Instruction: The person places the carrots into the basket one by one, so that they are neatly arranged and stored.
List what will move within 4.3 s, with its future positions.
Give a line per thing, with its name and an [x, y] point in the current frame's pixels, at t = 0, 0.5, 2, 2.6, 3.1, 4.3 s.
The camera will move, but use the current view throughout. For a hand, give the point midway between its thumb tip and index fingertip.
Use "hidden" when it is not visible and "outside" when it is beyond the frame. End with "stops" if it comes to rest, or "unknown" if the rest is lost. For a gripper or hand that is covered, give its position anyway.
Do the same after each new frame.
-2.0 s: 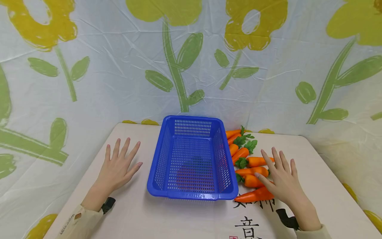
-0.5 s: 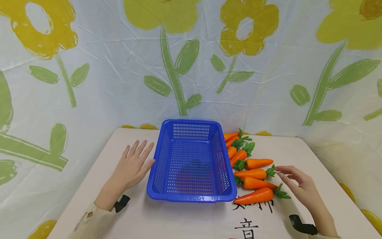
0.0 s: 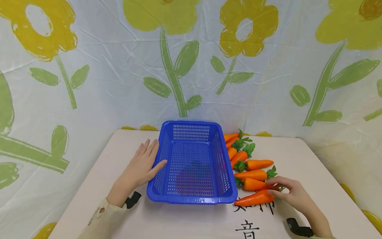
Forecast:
orange carrot with green leaves: [257, 199] [257, 199] [262, 194] [266, 176] [264, 161] [226, 120]
right hand: [269, 188] [266, 193] [273, 194] [279, 178] [277, 164] [237, 121]

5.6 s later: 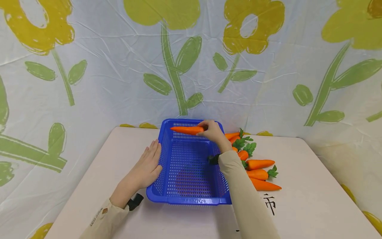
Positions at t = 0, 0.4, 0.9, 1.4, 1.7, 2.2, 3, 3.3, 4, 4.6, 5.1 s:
orange carrot with green leaves: [189, 130] [190, 133] [188, 140] stops
right hand: [198, 131] [198, 134] [197, 139] [198, 140] [198, 137] [199, 124] [218, 117] [233, 126] [270, 154] [274, 174] [274, 188]

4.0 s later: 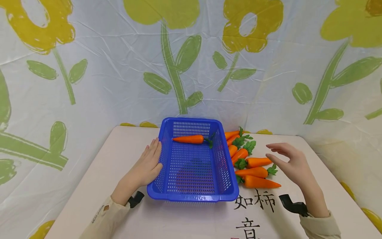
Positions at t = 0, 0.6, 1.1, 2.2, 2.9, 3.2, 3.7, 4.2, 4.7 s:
orange carrot with green leaves: [259, 183] [259, 183] [258, 183] [258, 184] [260, 181] [260, 178] [261, 170] [261, 158] [248, 144]
right hand: [269, 152] [273, 172] [274, 186] [272, 188] [274, 185] [275, 181] [275, 173] [275, 165] [266, 149]

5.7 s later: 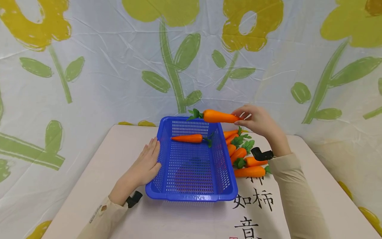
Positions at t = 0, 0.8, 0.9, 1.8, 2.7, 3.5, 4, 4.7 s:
orange carrot with green leaves: [218, 117] [190, 125] [188, 127] [187, 143] stops
right hand: [235, 120] [205, 126] [202, 129] [199, 143] [202, 145] [203, 126] [235, 120] [267, 151]

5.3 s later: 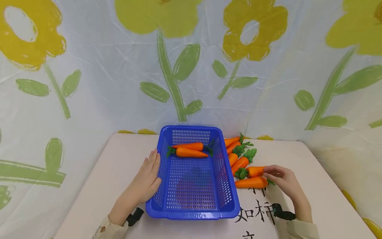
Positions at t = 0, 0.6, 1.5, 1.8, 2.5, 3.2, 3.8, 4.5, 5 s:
orange carrot with green leaves: [253, 183] [254, 184] [255, 181] [257, 180] [260, 171] [256, 160] [236, 141] [203, 133] [191, 142]
right hand: [264, 173] [262, 182] [264, 183] [266, 181] [270, 172] [267, 162] [248, 142] [216, 133] [202, 141]

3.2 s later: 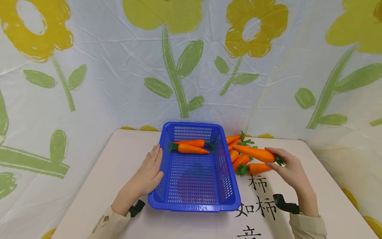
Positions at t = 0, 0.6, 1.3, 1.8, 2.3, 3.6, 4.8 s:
orange carrot with green leaves: [257, 153] [237, 135] [205, 126] [193, 136] [191, 149] [192, 158] [192, 158]
right hand: [268, 157] [249, 137] [217, 127] [204, 136] [201, 148] [201, 152] [251, 135]

